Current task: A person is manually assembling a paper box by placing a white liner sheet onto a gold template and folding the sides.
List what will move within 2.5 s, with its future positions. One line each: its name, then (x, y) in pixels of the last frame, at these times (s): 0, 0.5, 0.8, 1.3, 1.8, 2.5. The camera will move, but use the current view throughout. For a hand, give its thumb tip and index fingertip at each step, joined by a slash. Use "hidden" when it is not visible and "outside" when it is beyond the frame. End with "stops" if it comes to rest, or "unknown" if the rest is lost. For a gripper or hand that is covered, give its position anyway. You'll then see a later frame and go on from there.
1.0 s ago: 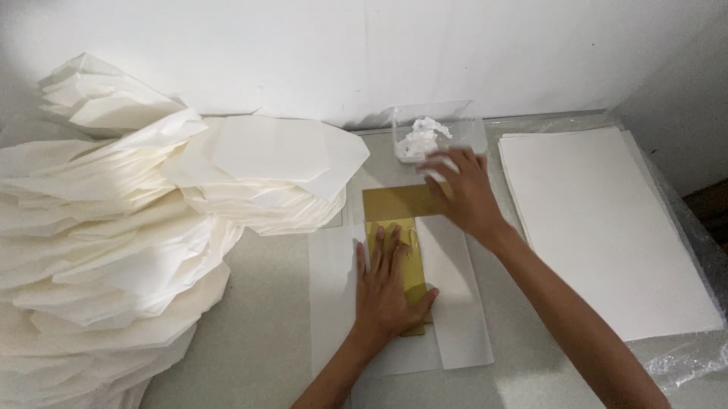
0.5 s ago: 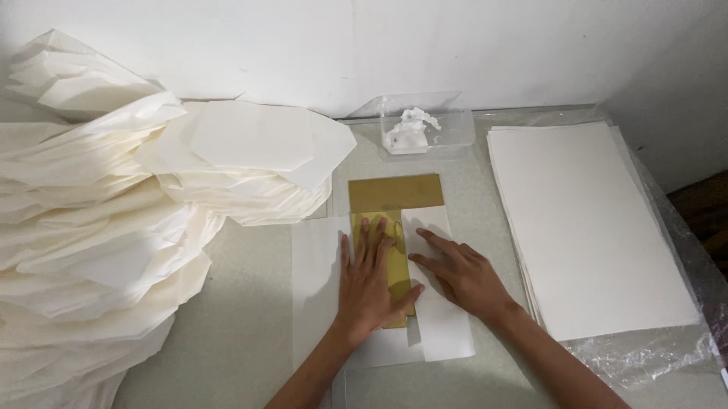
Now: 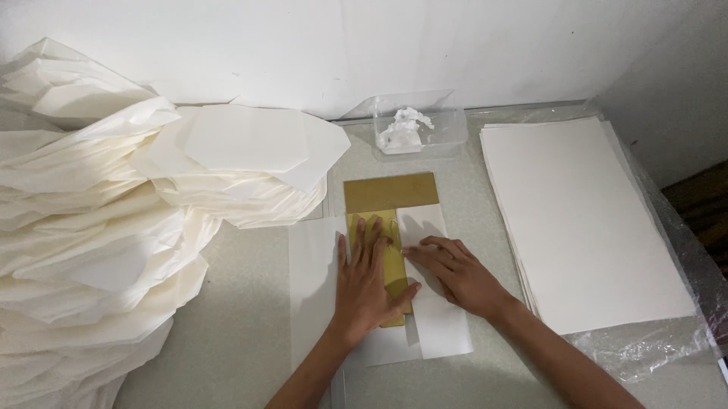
left hand: (421, 287)/(392, 240) (421, 288)/(407, 239) (422, 292)/(406, 238) (423, 293)/(406, 236) (396, 265)/(406, 234) (396, 268)/(407, 236)
right hand: (430, 267)/(404, 256) (439, 269)/(408, 258) (440, 274)/(405, 268) (440, 275)/(408, 265) (444, 280)/(410, 271) (459, 279)/(417, 277)

